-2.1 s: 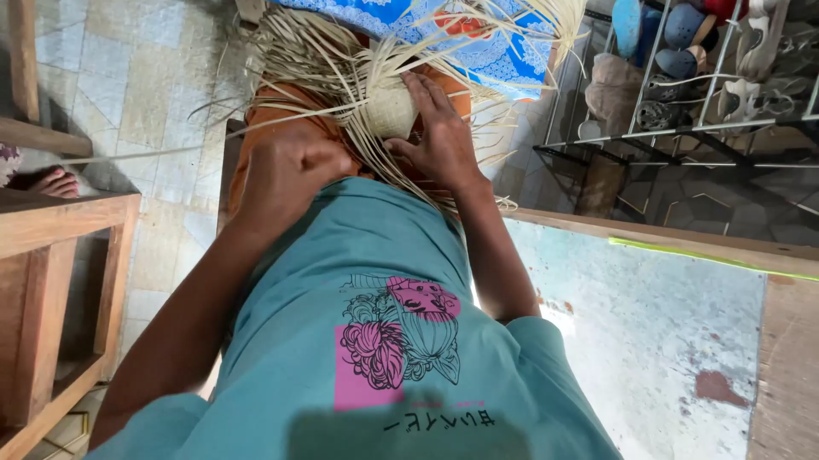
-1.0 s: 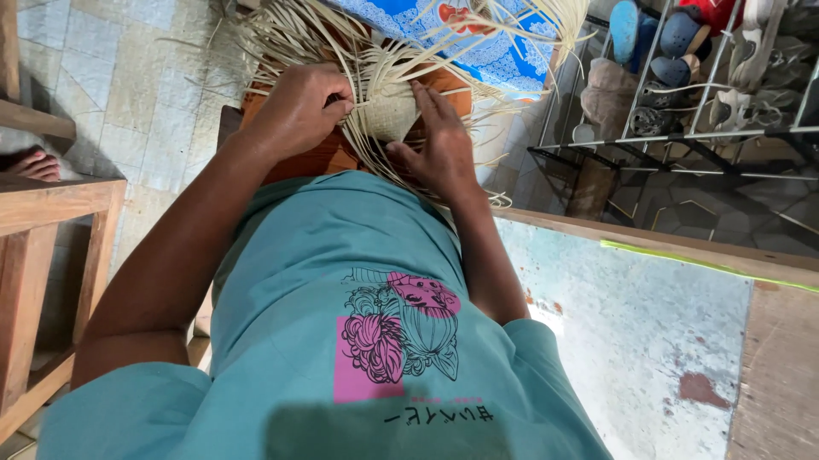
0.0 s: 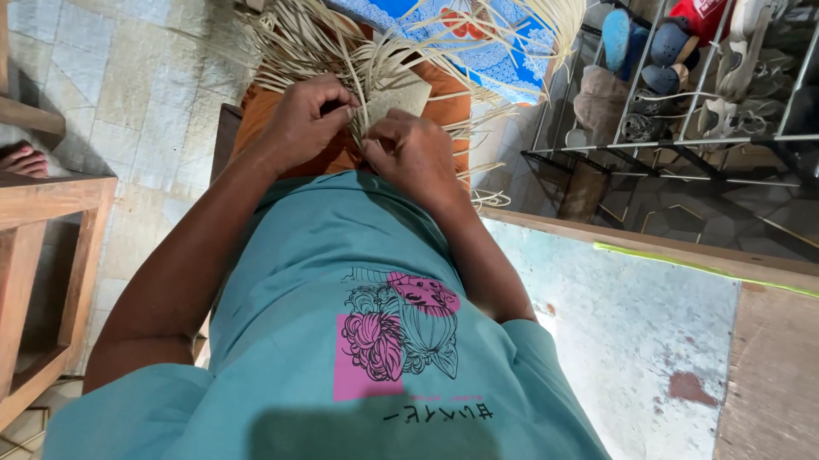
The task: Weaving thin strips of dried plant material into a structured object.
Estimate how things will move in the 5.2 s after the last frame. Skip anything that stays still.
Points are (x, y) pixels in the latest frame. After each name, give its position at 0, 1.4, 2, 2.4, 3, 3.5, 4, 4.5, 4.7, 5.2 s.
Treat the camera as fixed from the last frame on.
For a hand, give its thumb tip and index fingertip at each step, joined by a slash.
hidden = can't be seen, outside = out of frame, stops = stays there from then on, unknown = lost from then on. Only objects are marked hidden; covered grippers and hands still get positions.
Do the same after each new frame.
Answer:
partly woven straw piece with loose strips: (384, 97) (376, 106) (381, 107) (387, 91) (390, 91) (382, 99) (384, 88) (384, 89) (383, 90) (388, 71)
left hand: (349, 108)/(356, 110) (361, 104)/(360, 109) (359, 103)/(355, 119) (353, 97)/(352, 107) (366, 103)/(363, 107) (367, 103)/(359, 117) (366, 98)/(364, 95) (372, 98)/(371, 103) (368, 97)/(364, 109) (360, 84)/(364, 99)
right hand: (368, 140)/(370, 148) (351, 85)/(365, 104) (360, 59)/(349, 75) (375, 133)/(386, 137) (379, 132)/(386, 130) (357, 71)/(373, 101) (386, 90)/(383, 87) (384, 94)/(379, 76) (376, 82)/(381, 88) (384, 115)/(392, 111)

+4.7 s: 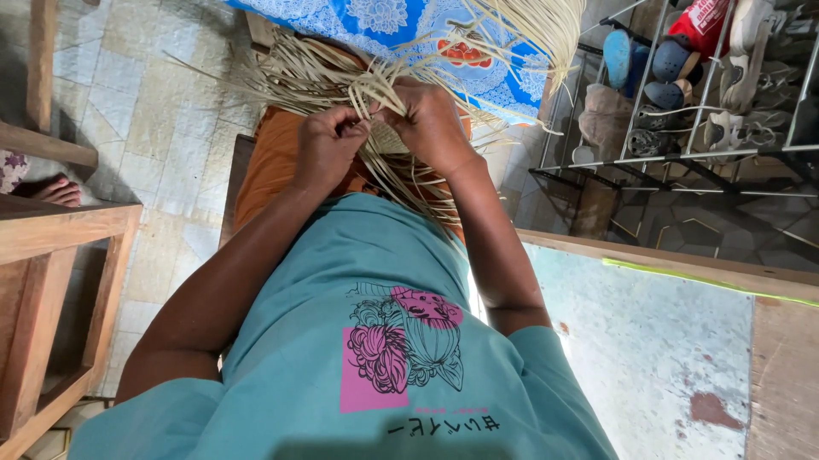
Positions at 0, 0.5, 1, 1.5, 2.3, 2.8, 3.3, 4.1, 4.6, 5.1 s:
partly woven straw piece with loose strips: (381, 118) (386, 100) (394, 110) (389, 114) (406, 100) (395, 101) (394, 107) (386, 115) (395, 114) (402, 111)
left hand: (369, 124)/(365, 135) (360, 113)/(364, 126) (380, 122)/(371, 108) outside/(241, 9) (394, 100)/(389, 109) (383, 101)/(371, 114) (382, 114)/(367, 123) (377, 103)/(375, 100) (389, 104)/(383, 92) (387, 102)/(385, 103)
right hand: (374, 111)/(378, 116) (382, 141)/(390, 136) (418, 110)/(402, 135) (370, 171)/(415, 174) (379, 145)/(392, 163) (446, 199)/(451, 200) (489, 152)/(486, 139) (382, 101)/(368, 86) (383, 92)/(394, 110) (251, 192)/(264, 193)

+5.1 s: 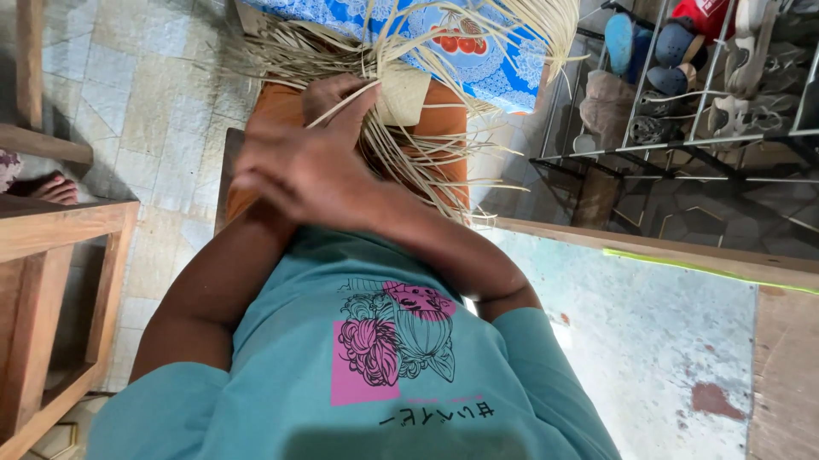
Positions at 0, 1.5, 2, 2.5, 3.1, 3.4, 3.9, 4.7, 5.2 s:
partly woven straw piece with loose strips: (394, 95) (383, 104) (381, 105) (376, 106) (355, 109) (355, 110) (370, 101) (376, 104) (368, 121)
left hand: (379, 87)/(378, 88) (323, 105)/(319, 106) (355, 102)/(353, 103) (346, 103)/(344, 110) (346, 112)/(350, 109) (345, 113)/(354, 103) (346, 125)/(350, 125) (354, 115)/(355, 120) (356, 119)/(354, 125)
right hand: (234, 180)/(249, 182) (388, 137)/(396, 78) (389, 135)/(402, 88) (395, 133)/(399, 93) (344, 108)/(339, 98) (340, 91)/(341, 101) (352, 139)/(356, 158) (369, 143)/(375, 154) (327, 79)/(323, 81)

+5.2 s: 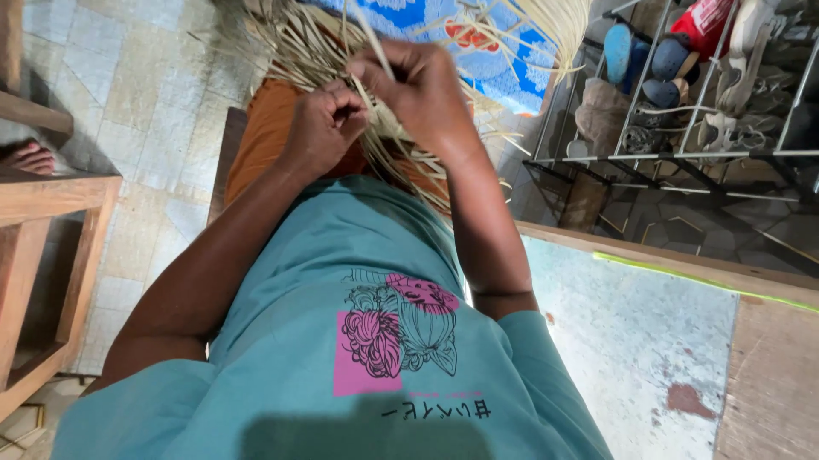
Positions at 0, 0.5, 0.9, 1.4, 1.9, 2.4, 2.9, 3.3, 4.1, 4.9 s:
partly woven straw piece with loose strips: (383, 112) (380, 105) (387, 97) (388, 97) (392, 112) (387, 107) (387, 111) (384, 108) (399, 99) (400, 97)
left hand: (368, 109)/(365, 116) (369, 106)/(370, 103) (367, 105)/(364, 110) (369, 105)/(365, 113) (378, 112)/(366, 124) (374, 109)/(371, 119) (376, 109)/(375, 113) (373, 109)/(362, 123) (375, 98)/(371, 101) (385, 98)/(377, 94)
right hand: (350, 66)/(345, 68) (376, 95)/(377, 110) (364, 129)/(385, 149) (387, 133)/(396, 133) (376, 55)/(385, 69) (384, 79)/(408, 95) (382, 88)/(370, 74) (368, 73)/(376, 80) (530, 186)/(430, 177) (446, 102)/(431, 126)

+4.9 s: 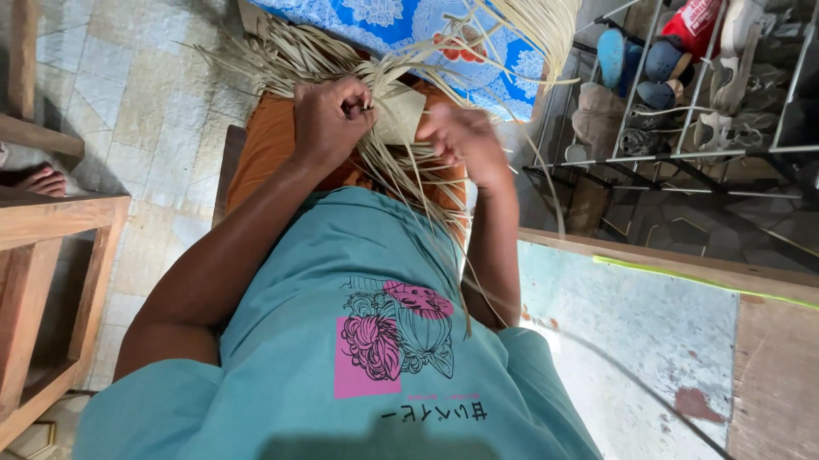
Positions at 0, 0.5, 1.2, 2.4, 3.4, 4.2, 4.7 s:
partly woven straw piece with loose strips: (390, 109) (390, 108) (389, 102) (392, 114) (394, 103) (386, 103) (383, 125)
left hand: (377, 110)/(369, 106) (292, 19)/(278, 3) (375, 118)/(355, 119) (383, 97)/(381, 111) (381, 98)/(368, 126) (354, 84)/(344, 84) (360, 111)/(355, 116)
right hand: (434, 111)/(421, 135) (371, 155)/(411, 167) (376, 147)/(382, 157) (373, 94)/(390, 108) (259, 243)/(263, 237) (390, 115)/(398, 74) (394, 126)/(407, 107)

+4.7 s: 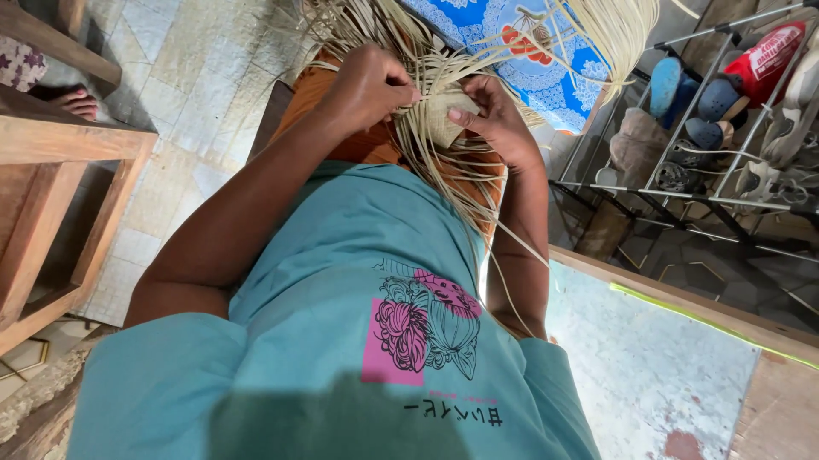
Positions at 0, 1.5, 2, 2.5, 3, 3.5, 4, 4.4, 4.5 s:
partly woven straw piece with loose strips: (440, 110) (437, 91) (424, 84) (441, 81) (446, 82) stops
right hand: (451, 113)/(468, 96) (455, 93)/(453, 79) (430, 71)/(419, 61) (417, 105)/(415, 109) (433, 117)/(430, 115) (432, 119)/(437, 129) (447, 113)/(449, 110) (430, 114)/(437, 119) (438, 110)/(442, 122)

